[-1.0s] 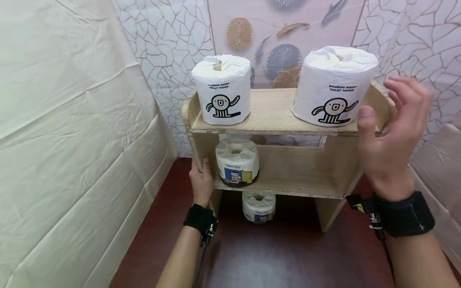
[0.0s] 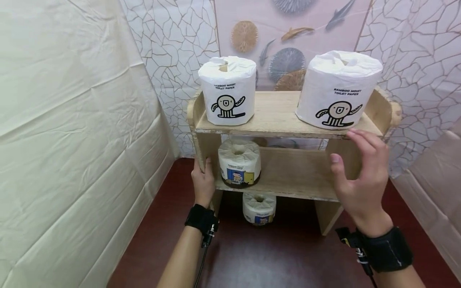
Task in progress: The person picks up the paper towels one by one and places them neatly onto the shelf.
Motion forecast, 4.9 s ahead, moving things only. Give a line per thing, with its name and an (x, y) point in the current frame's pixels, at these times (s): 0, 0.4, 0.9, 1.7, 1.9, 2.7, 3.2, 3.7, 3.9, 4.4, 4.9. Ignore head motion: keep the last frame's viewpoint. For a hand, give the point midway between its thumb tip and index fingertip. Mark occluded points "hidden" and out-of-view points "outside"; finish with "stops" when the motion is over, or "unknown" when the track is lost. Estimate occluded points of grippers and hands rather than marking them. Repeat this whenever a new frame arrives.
right hand: (346, 143) (328, 157) (317, 171) (281, 195) (277, 198) (265, 207) (259, 204) (253, 198) (253, 197) stops

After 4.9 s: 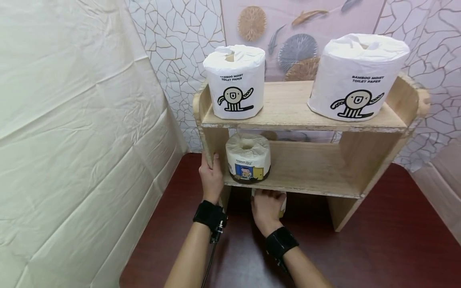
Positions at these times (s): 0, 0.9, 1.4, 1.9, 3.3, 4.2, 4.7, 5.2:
toilet paper roll with blue and yellow cartoon wrapper: (269, 202) (270, 204) (273, 208) (277, 210) (291, 216) (306, 207) (316, 201) (330, 183)
right hand: (261, 190) (263, 196) (265, 201) (268, 206) (281, 220) (299, 213) (307, 205) (322, 184)

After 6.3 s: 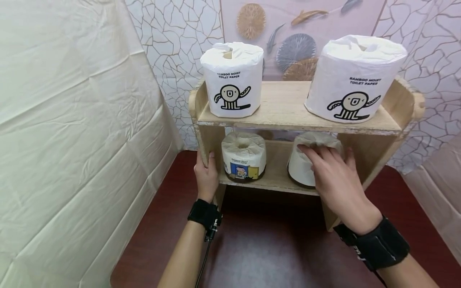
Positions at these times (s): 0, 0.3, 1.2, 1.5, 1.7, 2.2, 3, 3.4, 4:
right hand: (310, 157) (311, 155) (297, 142) (298, 140) (301, 140) (305, 138) (307, 142) (306, 143) (311, 152)

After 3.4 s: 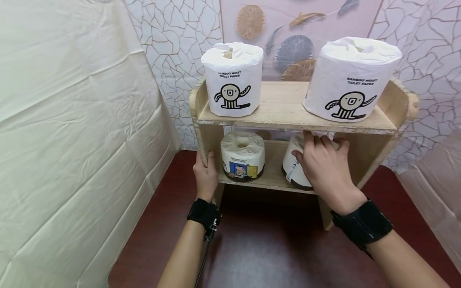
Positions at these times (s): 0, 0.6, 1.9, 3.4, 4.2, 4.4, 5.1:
right hand: (305, 142) (309, 151) (306, 147) (301, 137) (306, 139) (307, 139) (307, 148)

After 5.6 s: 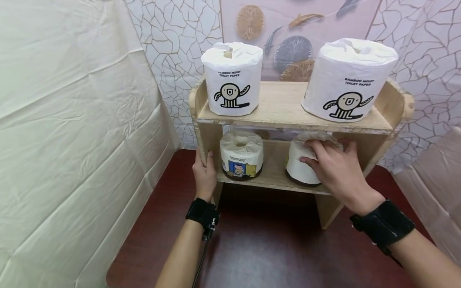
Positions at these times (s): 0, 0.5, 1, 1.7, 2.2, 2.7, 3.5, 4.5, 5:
right hand: (307, 152) (308, 155) (312, 153) (303, 147) (296, 137) (294, 141) (300, 141) (303, 144) (305, 149)

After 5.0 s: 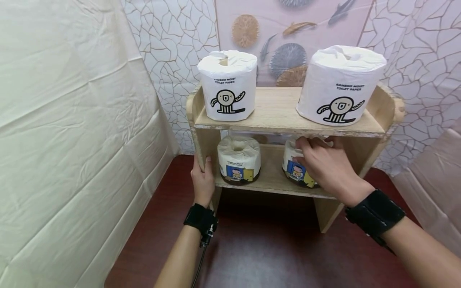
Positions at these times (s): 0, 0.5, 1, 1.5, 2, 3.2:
right hand: (301, 152) (302, 153) (302, 154) (305, 158) (309, 160) unknown

